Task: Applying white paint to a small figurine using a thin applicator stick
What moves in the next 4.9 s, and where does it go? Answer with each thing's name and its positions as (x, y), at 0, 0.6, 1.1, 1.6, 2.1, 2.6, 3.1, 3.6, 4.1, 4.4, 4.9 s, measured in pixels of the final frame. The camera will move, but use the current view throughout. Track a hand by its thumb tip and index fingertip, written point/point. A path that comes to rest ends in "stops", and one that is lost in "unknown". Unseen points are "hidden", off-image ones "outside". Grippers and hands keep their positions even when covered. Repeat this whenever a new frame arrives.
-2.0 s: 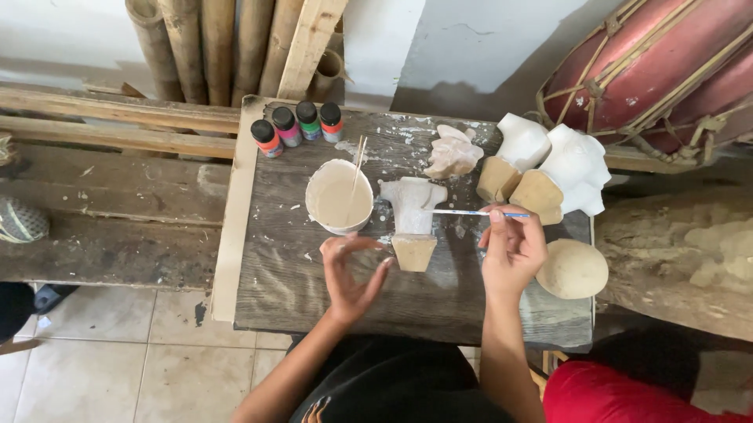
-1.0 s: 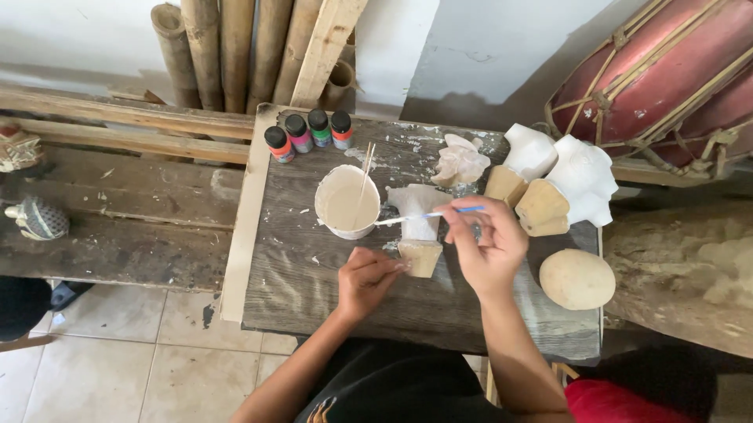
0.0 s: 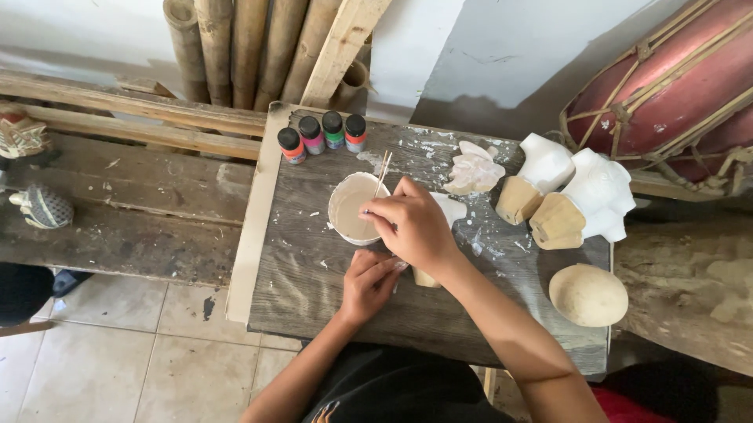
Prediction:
thin blue and white paintbrush: hidden (446, 200) (498, 238) (497, 233) (492, 232) (494, 232) (497, 233) (497, 237) (495, 243) (498, 236) (501, 235)
left hand: (400, 266)/(401, 261) (403, 265)/(403, 259) (397, 262)/(398, 259) (397, 262)/(400, 257) (408, 266)/(402, 259) (419, 282)/(411, 255) (424, 286)/(420, 259) stops
right hand: (367, 215)/(365, 211) (471, 189)/(473, 188) (523, 232)/(526, 239) (519, 230)/(521, 235) (514, 226)/(514, 227) (516, 228)/(516, 229) (518, 227)/(518, 228) (520, 231)/(521, 233) (520, 236)/(521, 240) (524, 231)/(524, 234) (526, 231)/(526, 233)

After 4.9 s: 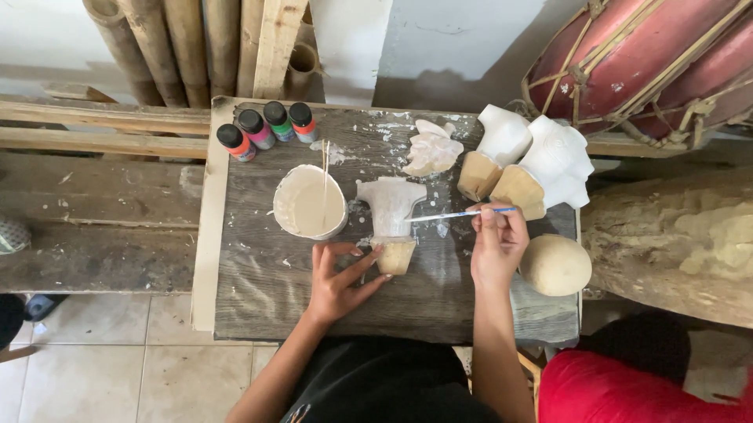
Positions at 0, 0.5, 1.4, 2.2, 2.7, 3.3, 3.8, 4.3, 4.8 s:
thin blue and white paintbrush: (460, 214) (455, 217) (439, 222) (429, 220) (434, 217) (429, 225) (449, 224) stops
right hand: (485, 207)/(485, 209) (480, 208)/(480, 211) (455, 213)/(453, 216) (442, 211)/(440, 214) (449, 208)/(445, 211) (451, 216)/(449, 219) (470, 211)/(468, 216) stops

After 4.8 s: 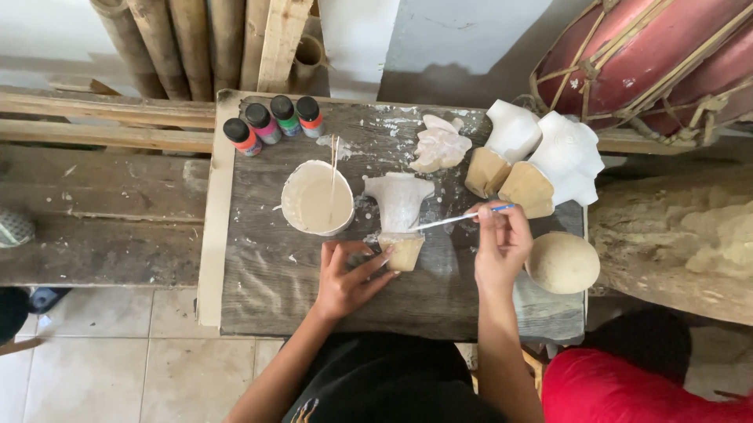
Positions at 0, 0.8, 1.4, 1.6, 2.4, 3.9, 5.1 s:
thin blue and white paintbrush: (460, 217) (456, 208) (448, 213) (443, 219) (462, 216) (439, 209) (439, 214)
right hand: (483, 207)/(482, 211) (477, 201)/(475, 202) (464, 206)/(462, 208) (456, 211)/(455, 214) (482, 206)/(481, 207) (448, 199)/(447, 201) (450, 201)/(447, 207)

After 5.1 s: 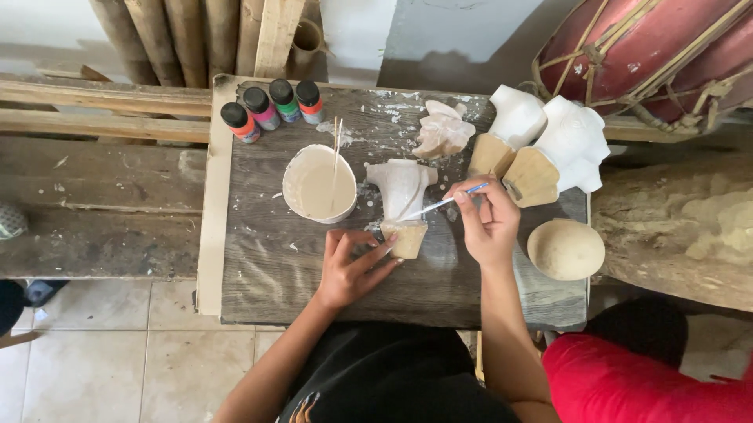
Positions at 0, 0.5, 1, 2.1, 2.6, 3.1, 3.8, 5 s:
thin blue and white paintbrush: (445, 201) (448, 205) (474, 210) (461, 218) (471, 215) (469, 213) (477, 220) (519, 223)
white torso figurine with wooden base: (402, 207) (402, 207) (402, 207) (407, 208) (406, 208) (426, 206) (413, 215) (413, 218)
left hand: (395, 258)/(395, 240) (396, 258)/(396, 241) (396, 260)/(398, 241) (414, 251)/(366, 207) (420, 259)/(365, 206) (410, 247)/(368, 191) (401, 242)/(365, 188) (402, 246)/(372, 202)
right hand: (457, 188)/(453, 193) (465, 192)/(461, 197) (500, 201)/(499, 206) (490, 218)/(487, 218) (503, 216)/(498, 215) (503, 211)/(497, 209) (510, 214)/(503, 212) (557, 226)/(559, 226)

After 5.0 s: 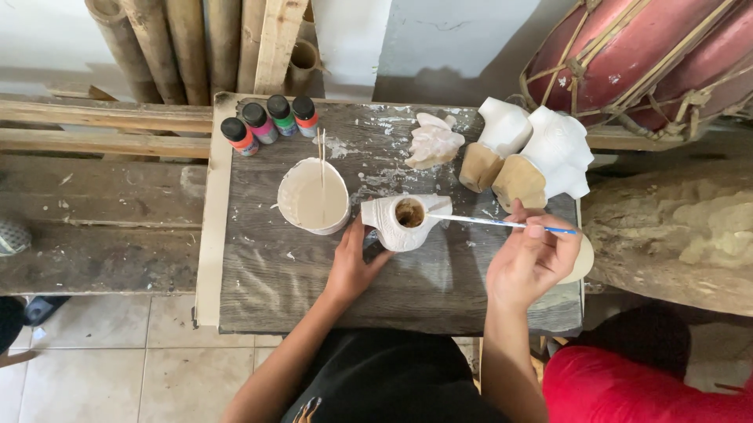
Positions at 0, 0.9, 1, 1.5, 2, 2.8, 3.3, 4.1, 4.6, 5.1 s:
thin blue and white paintbrush: (502, 223) (493, 242) (498, 239) (493, 239) (501, 224) hidden hidden (371, 158) (416, 167) (407, 163)
left hand: (395, 251)/(364, 210) (392, 249)/(367, 210) (390, 250)/(366, 212) (389, 251)/(366, 216) (393, 252)/(367, 213) (353, 265)/(335, 247) (348, 264)/(335, 244) (343, 265)/(335, 247) stops
right hand: (538, 225)/(540, 226) (527, 245)/(524, 245) (533, 241)/(530, 242) (529, 242)/(527, 241) (528, 214)/(543, 208) (325, 204)/(329, 202) (311, 202)/(313, 203) (391, 104)/(386, 113) (434, 114)/(427, 125) (429, 114)/(422, 126)

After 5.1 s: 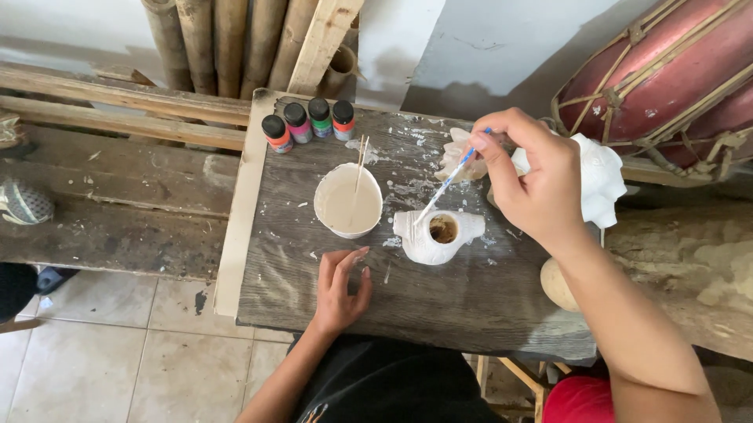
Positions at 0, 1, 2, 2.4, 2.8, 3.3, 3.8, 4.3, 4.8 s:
thin blue and white paintbrush: (452, 177) (445, 224) (451, 275) (450, 272) (445, 278) (452, 232) (444, 239) (471, 233) (459, 173)
left hand: (363, 269)/(362, 252) (362, 268)/(364, 253) (388, 278)/(381, 250) (413, 273)/(395, 236) (423, 262)/(399, 236) stops
right hand: (480, 132)/(471, 143) (484, 207)/(462, 219) (484, 308)/(483, 305) (481, 305)/(480, 303) (479, 312)/(477, 309) (503, 229)/(485, 225) (482, 252)/(468, 251) (511, 219)/(489, 222) (496, 118)/(484, 137)

